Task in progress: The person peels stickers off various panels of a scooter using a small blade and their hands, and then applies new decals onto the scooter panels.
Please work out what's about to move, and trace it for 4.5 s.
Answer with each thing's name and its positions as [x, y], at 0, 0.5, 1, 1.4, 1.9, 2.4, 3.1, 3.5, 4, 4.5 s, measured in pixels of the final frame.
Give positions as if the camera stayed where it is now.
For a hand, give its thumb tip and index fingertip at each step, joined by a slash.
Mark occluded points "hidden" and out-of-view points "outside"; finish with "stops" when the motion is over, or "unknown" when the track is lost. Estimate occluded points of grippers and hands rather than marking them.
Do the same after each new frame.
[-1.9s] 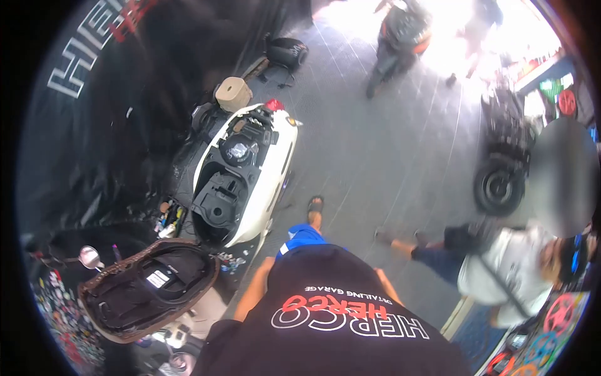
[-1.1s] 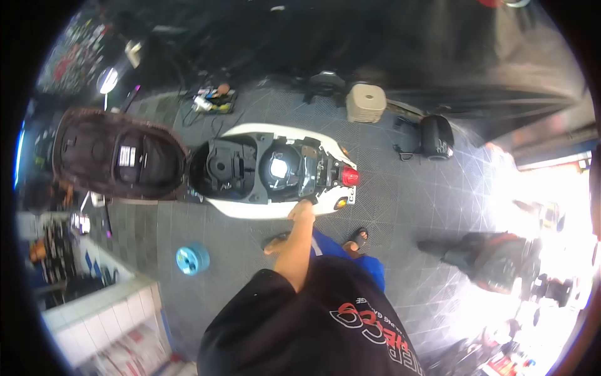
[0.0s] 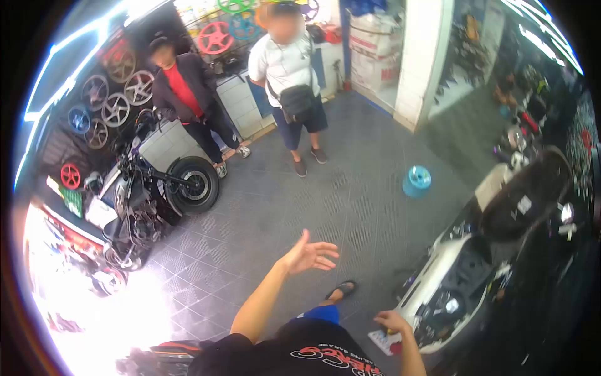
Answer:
left hand: [314, 237]/[337, 248] [303, 286]/[300, 288] [349, 235]/[342, 244] [423, 242]/[403, 250] [405, 140]/[401, 146] [440, 145]/[436, 157] [443, 184]/[444, 197] [452, 167]/[454, 174] [449, 173]/[450, 173] [433, 205]/[434, 207]
right hand: [375, 320]/[375, 319] [409, 267]/[408, 271] [433, 183]/[434, 187] [401, 85]/[402, 89] [447, 129]/[447, 130] [435, 102]/[436, 103] [446, 128]/[445, 129] [428, 121]/[428, 122] [358, 122]/[359, 122] [383, 152]/[383, 152]

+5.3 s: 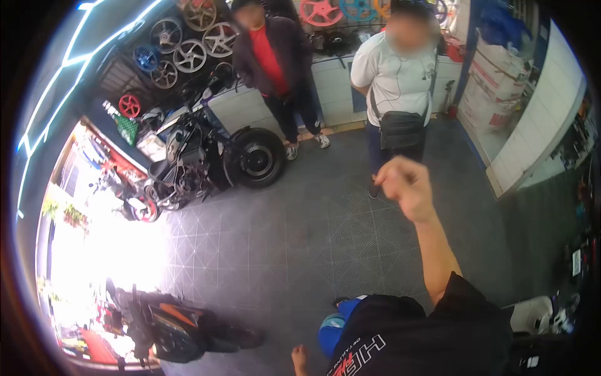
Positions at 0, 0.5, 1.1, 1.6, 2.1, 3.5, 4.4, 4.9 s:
left hand: [303, 345]/[304, 346] [272, 330]/[272, 334] [232, 321]/[229, 323] [256, 336]/[256, 335] [267, 364]/[269, 362] outside outside outside
right hand: [390, 168]/[381, 182] [349, 306]/[353, 305] outside outside outside outside outside unknown

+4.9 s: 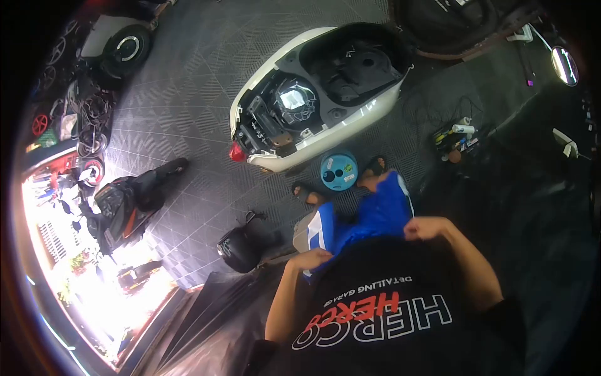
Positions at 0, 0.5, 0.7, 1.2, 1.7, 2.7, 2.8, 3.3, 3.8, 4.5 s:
left hand: [330, 259]/[333, 261] [342, 184]/[340, 179] [339, 166]/[337, 154] [352, 179]/[352, 172] [358, 158]/[355, 158] [310, 149]/[304, 147] [310, 149]/[304, 148] [311, 149]/[306, 148] [311, 150]/[307, 147] [306, 149]/[306, 149]
right hand: [409, 241]/[409, 241] [377, 179]/[386, 175] [388, 172]/[392, 166] [351, 165]/[355, 163] [329, 168]/[323, 167] [319, 140]/[312, 144] [319, 140]/[312, 145] [319, 142]/[312, 146] [321, 146]/[314, 148] [337, 156]/[335, 154]

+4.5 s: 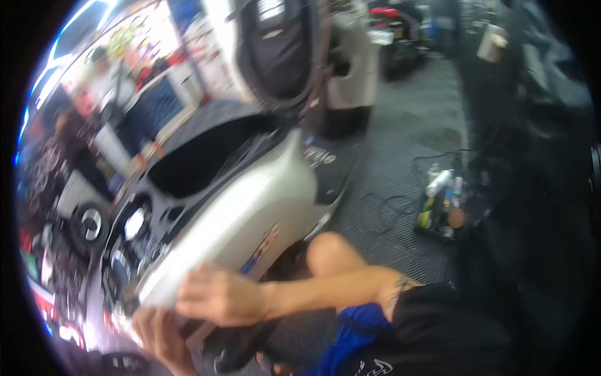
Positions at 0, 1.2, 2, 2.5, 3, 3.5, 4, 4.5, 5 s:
left hand: [168, 315]/[164, 312] [178, 317]/[165, 308] [185, 321]/[168, 314] [179, 323]/[175, 314] [177, 325]/[173, 317] [178, 327]/[174, 318] [178, 326]/[175, 318] [179, 325]/[177, 322] [189, 322]/[184, 312]
right hand: [200, 313]/[187, 306] [193, 279]/[176, 277] [201, 280]/[185, 276] [208, 308]/[191, 305] [205, 305]/[186, 304] [205, 307]/[184, 306] [207, 304]/[186, 306] [207, 304]/[187, 307] [203, 309]/[189, 306]

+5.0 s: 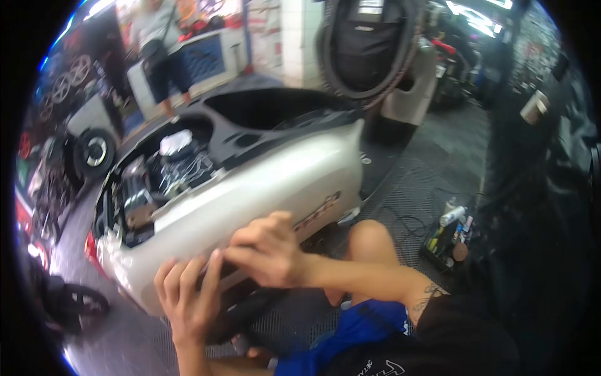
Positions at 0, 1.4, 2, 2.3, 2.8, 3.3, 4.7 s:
pale cartoon sticker: hidden hidden hidden hidden hidden [184, 267] [177, 285]
left hand: [211, 272]/[215, 257] [214, 277]/[214, 264] [218, 281]/[213, 275] [208, 290]/[202, 280] [207, 287]/[201, 262] [196, 291]/[200, 286] [187, 283]/[153, 275]
right hand: [240, 259]/[228, 250] [259, 253]/[257, 251] [252, 251]/[248, 253] [253, 252]/[249, 255] [248, 262]/[245, 264] [237, 261]/[232, 262] [229, 267]/[223, 269]

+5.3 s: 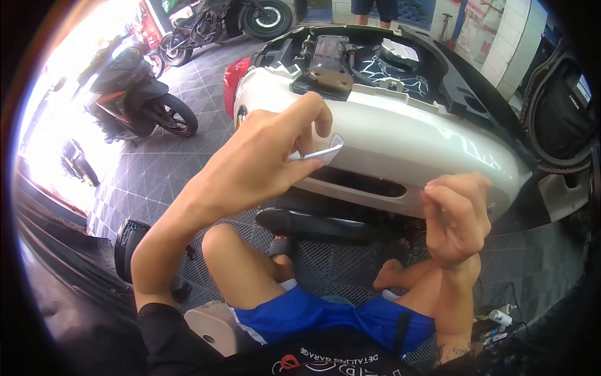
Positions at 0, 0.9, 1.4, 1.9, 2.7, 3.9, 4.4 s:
pale cartoon sticker: [324, 150] [328, 149] [318, 163] [345, 223] [360, 161] [360, 167] [365, 186]
small dark blade: [422, 187] [458, 207] [441, 211] [436, 199] [466, 204] [466, 193] [466, 187]
left hand: [316, 161]/[316, 131] [316, 158]/[324, 128] [283, 173]/[291, 144] [350, 248]/[342, 223] [368, 166]/[344, 161] [368, 168]/[344, 171] [372, 194]/[347, 207]
right hand: [426, 190]/[431, 189] [462, 205]/[471, 207] [450, 208]/[458, 210] [440, 203]/[447, 201] [462, 217]/[474, 211] [465, 200]/[477, 195] [467, 195]/[478, 190]

